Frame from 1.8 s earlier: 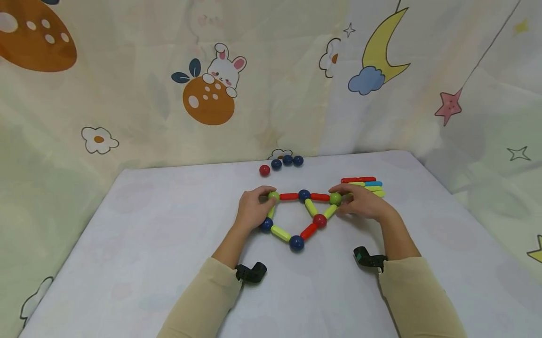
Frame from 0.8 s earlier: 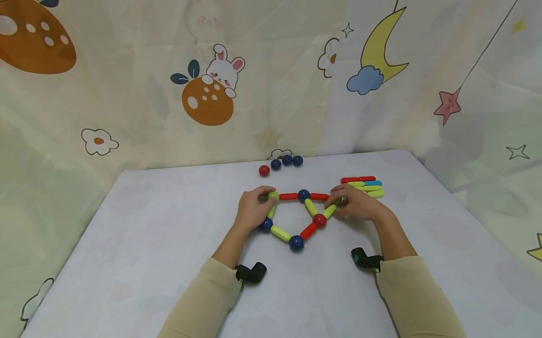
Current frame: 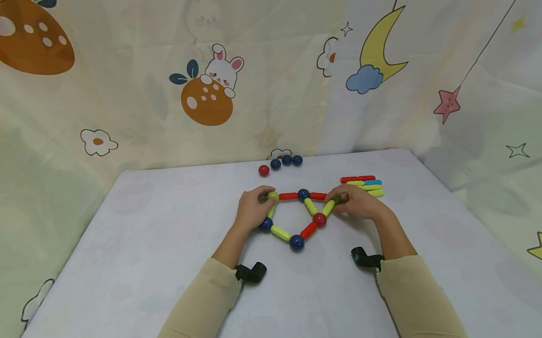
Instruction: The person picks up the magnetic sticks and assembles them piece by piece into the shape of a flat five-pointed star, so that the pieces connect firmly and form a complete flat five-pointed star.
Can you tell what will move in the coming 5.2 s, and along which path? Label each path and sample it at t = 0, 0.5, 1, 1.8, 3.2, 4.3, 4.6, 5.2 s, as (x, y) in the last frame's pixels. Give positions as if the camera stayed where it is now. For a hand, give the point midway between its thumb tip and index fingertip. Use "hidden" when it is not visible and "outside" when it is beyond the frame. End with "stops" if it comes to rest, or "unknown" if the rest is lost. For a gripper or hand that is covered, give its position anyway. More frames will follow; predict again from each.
yellow-green magnetic stick: hidden hidden hidden hidden (361, 194) (359, 197) (355, 192) (340, 192)
right hand: (331, 208) (331, 207) (330, 195) (324, 208) (317, 193) (359, 199) (358, 195) (338, 192)

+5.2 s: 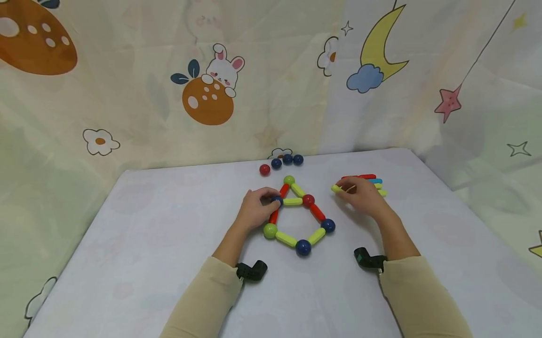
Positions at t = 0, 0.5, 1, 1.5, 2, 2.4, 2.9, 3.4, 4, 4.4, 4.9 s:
yellow-green magnetic stick: (340, 191) (327, 199) stops
yellow-green magnetic stick: (382, 193) (382, 193) (382, 193) (382, 193) (382, 193) (376, 194) (374, 197) (370, 189) (357, 195) (347, 204) (343, 214)
right hand: (339, 191) (326, 200) (323, 202) (347, 189) (371, 185) (381, 193) (377, 199) (373, 189) (360, 194) (350, 202) (345, 213)

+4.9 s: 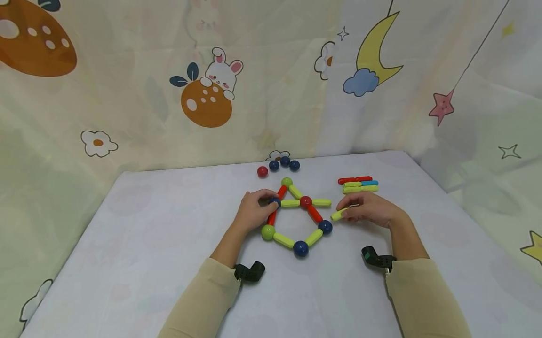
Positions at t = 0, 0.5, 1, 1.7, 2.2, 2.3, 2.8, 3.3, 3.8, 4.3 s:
right hand: (342, 214) (340, 215) (337, 209) (337, 205) (335, 205) (336, 205) (335, 188) (327, 164) (308, 157) (297, 161)

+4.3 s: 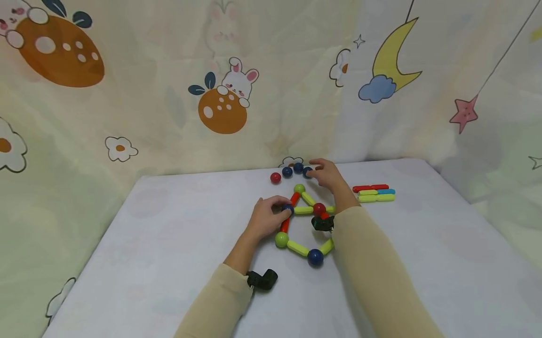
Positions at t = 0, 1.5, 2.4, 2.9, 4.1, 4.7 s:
dark blue magnetic ball: (308, 173) (315, 160) (344, 179) (354, 197) (351, 209) (347, 206)
right hand: (310, 167) (317, 157) (346, 176) (356, 195) (354, 210) (353, 207)

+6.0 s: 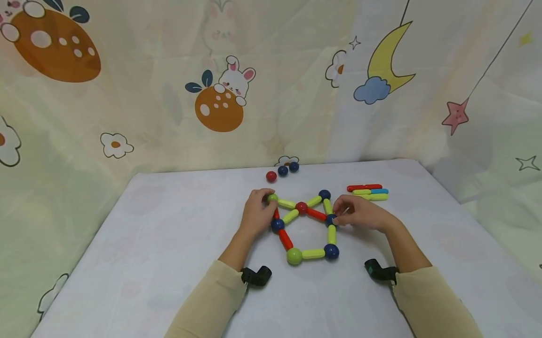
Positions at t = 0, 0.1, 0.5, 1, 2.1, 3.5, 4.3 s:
yellow-green magnetic stick: (314, 202) (312, 201) (309, 198) (300, 198) (291, 198) stops
yellow-green magnetic stick: (328, 207) (327, 205) (324, 201) (315, 199) (305, 198) stops
dark blue magnetic ball: (324, 195) (322, 193) (318, 191) (308, 188) (296, 188) stops
yellow-green magnetic stick: (362, 197) (362, 197) (362, 197) (362, 197) (358, 193) (352, 197) (332, 207)
left hand: (277, 197) (276, 197) (273, 200) (280, 201) (291, 207) stops
right hand: (337, 218) (336, 216) (334, 213) (327, 209) (353, 192) (354, 199) (333, 210)

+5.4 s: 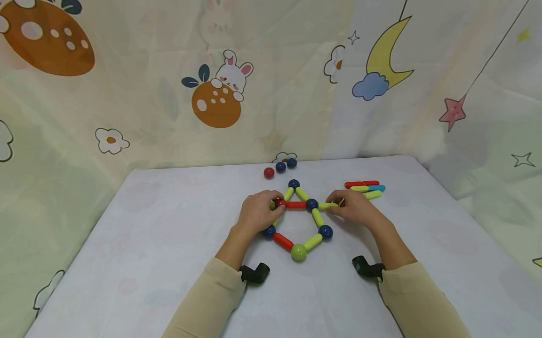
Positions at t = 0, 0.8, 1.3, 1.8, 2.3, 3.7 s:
yellow-green magnetic stick: (373, 195) (373, 198) (373, 200) (372, 202) (371, 198) (341, 221)
right hand: (330, 209) (364, 191) (372, 200) (374, 203) (376, 195) (343, 219)

